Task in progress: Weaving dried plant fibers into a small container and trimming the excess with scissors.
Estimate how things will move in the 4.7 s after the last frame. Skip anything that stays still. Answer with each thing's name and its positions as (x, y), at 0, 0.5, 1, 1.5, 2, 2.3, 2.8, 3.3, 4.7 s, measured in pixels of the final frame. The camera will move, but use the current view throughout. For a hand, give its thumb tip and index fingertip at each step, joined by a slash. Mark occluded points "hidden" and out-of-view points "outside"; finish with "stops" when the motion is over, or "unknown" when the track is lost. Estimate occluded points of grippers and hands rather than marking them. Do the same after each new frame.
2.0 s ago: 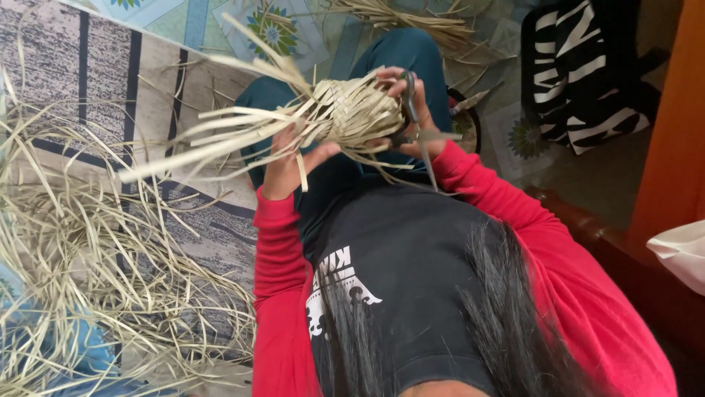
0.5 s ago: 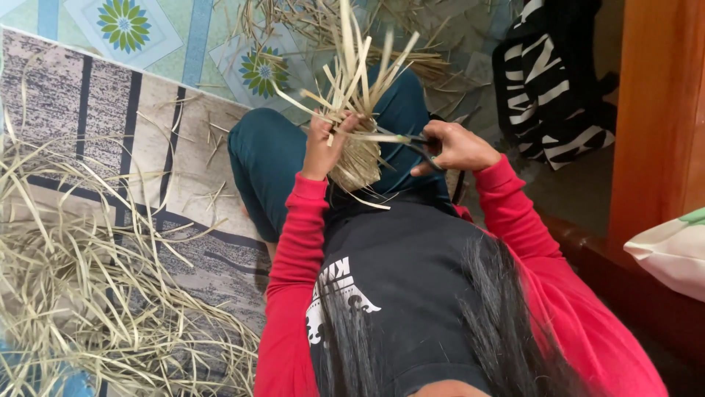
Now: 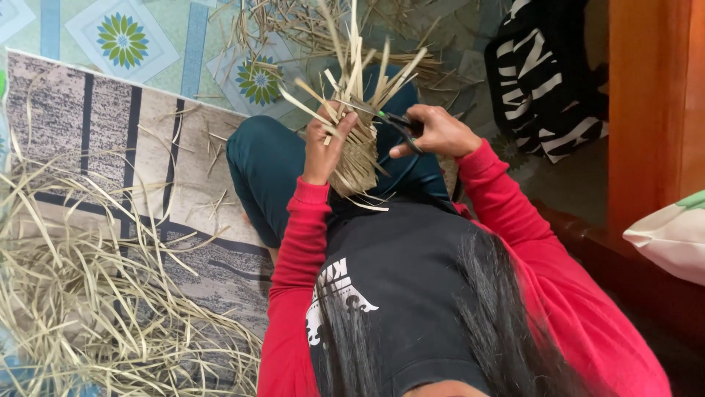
black-handled scissors: (386, 117) (393, 125) (388, 118) (393, 122) (386, 122) (385, 122) (385, 121) (390, 146) (385, 129)
left hand: (351, 116)/(351, 111) (345, 104)/(351, 108) (348, 103)/(360, 106) (353, 112)/(352, 107) (360, 116)/(355, 112) (366, 115)/(361, 112) (367, 116)/(359, 108) (366, 126)/(354, 116) (367, 119)/(360, 114)
right hand: (394, 158)/(414, 138) (403, 164)/(420, 148) (395, 155)/(414, 148) (403, 162)/(415, 146) (395, 161)/(412, 144) (391, 160)/(412, 148) (387, 157)/(409, 153) (399, 186)/(411, 170) (384, 165)/(405, 162)

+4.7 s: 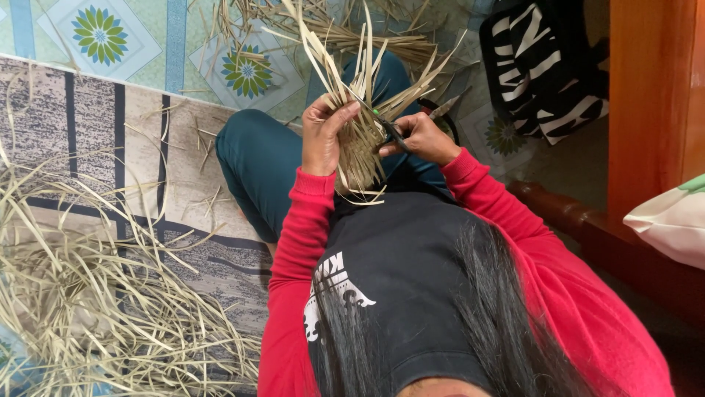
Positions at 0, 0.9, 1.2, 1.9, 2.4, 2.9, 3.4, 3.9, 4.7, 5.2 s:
black-handled scissors: (379, 116) (396, 124) (387, 135) (390, 130) (387, 124) (389, 121) stops
right hand: (380, 153)/(401, 149) (391, 159)/(403, 151) (397, 174)/(410, 163) (396, 168)/(410, 162) (392, 162)/(406, 155) (393, 158)/(407, 152) stops

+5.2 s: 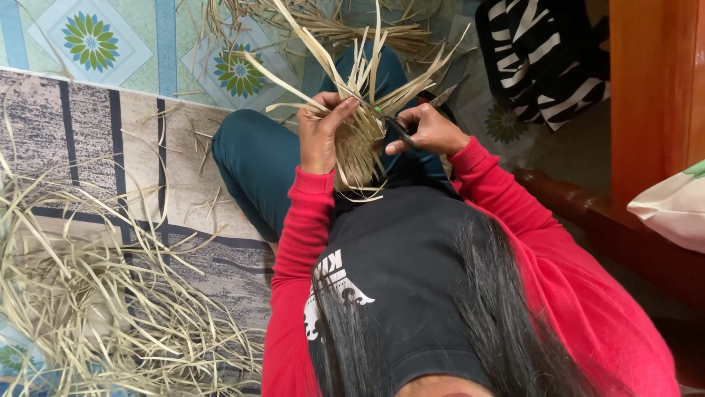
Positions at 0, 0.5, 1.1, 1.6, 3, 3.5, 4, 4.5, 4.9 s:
left hand: (357, 100)/(348, 103) (361, 104)/(352, 100) (353, 96)/(346, 96) (349, 99)/(342, 96) (353, 97)/(334, 92) (358, 100)/(345, 92) (363, 105)/(346, 88) (353, 101)/(336, 89) (357, 103)/(342, 92)

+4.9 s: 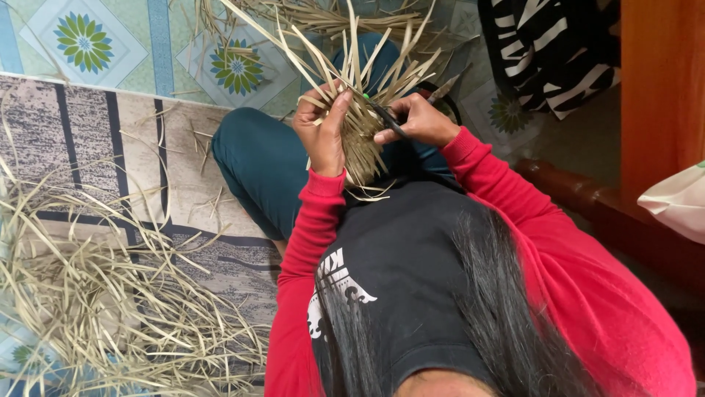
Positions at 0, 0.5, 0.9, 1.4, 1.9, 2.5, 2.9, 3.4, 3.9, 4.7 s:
small woven fiber basket: (359, 138) (363, 141) (353, 136) (360, 135) (363, 136) (367, 135) (367, 136) (367, 136) (351, 134) (319, 124)
black-handled scissors: (371, 103) (374, 102) (393, 91) (389, 124) (386, 127) (381, 107) (379, 104) (381, 101) (369, 90) (340, 65)
left hand: (351, 95)/(335, 84) (361, 99)/(345, 80) (353, 103)/(337, 93) (355, 100)/(344, 92) (349, 96)/(337, 84) (352, 89)/(348, 94) (352, 93)/(351, 92) (356, 93)/(355, 92) (331, 89)/(330, 91) (300, 105)/(284, 93)
right hand: (377, 142)/(397, 133) (377, 141)/(400, 137) (389, 136)/(410, 133) (392, 158)/(411, 153) (392, 165)/(408, 158) (385, 147)/(402, 140) (384, 143)/(404, 140) (384, 142)/(408, 138) (351, 129)/(360, 101) (336, 99)/(335, 79)

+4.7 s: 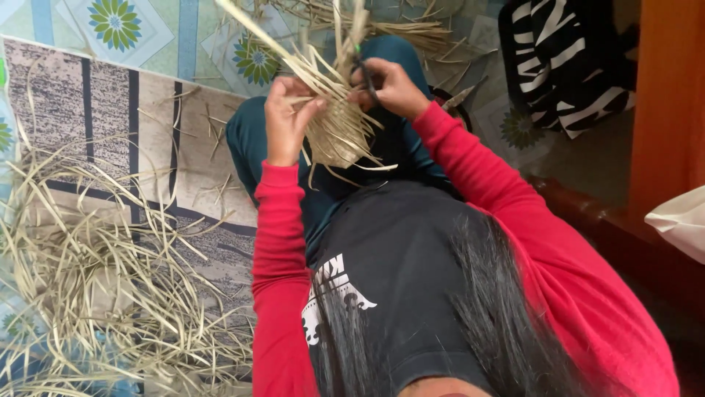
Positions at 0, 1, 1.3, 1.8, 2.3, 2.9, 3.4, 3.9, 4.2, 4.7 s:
small woven fiber basket: (336, 124) (365, 138) (366, 138) (364, 135) (365, 132) (363, 133) (365, 134) stops
black-handled scissors: (361, 66) (372, 108) (372, 107) (383, 118) (411, 113) (387, 111) (380, 103) (384, 102) (386, 105) (384, 108)
left hand: (319, 103)/(305, 90) (349, 100)/(363, 97) (350, 99)/(364, 97) (370, 109)/(359, 93) (368, 99)/(365, 98) (369, 102)/(359, 98) (372, 100)/(364, 94) (373, 101)/(364, 91) (364, 91)/(368, 96) (380, 102)/(368, 75)
right hand: (354, 99)/(355, 79) (376, 149)/(400, 132) (378, 148)/(399, 133) (390, 159)/(406, 147) (413, 154)/(426, 147) (389, 149)/(409, 133) (381, 146)/(403, 134) (387, 144)/(407, 138) (390, 146)/(409, 137) (391, 151)/(410, 140)

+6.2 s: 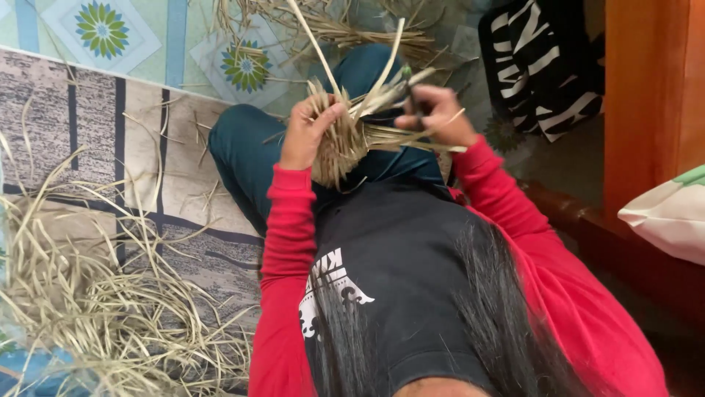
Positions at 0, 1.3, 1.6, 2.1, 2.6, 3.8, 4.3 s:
small woven fiber basket: (340, 143) (348, 144) (349, 145) (351, 146) (352, 147) (348, 138) (352, 133)
black-handled scissors: (410, 90) (376, 120) (375, 120) (383, 121) (375, 121) (383, 109) (384, 111)
left hand: (341, 108)/(340, 104) (362, 115)/(352, 110) (368, 115)/(355, 110) (366, 112)/(347, 113) (370, 114)/(356, 112) (374, 134)/(299, 81) (375, 123)/(361, 123)
right hand: (394, 123)/(408, 116) (381, 161)/(398, 151) (379, 161)/(397, 152) (387, 164)/(405, 149) (382, 163)/(399, 152) (388, 146)/(381, 136) (380, 145)/(397, 145)

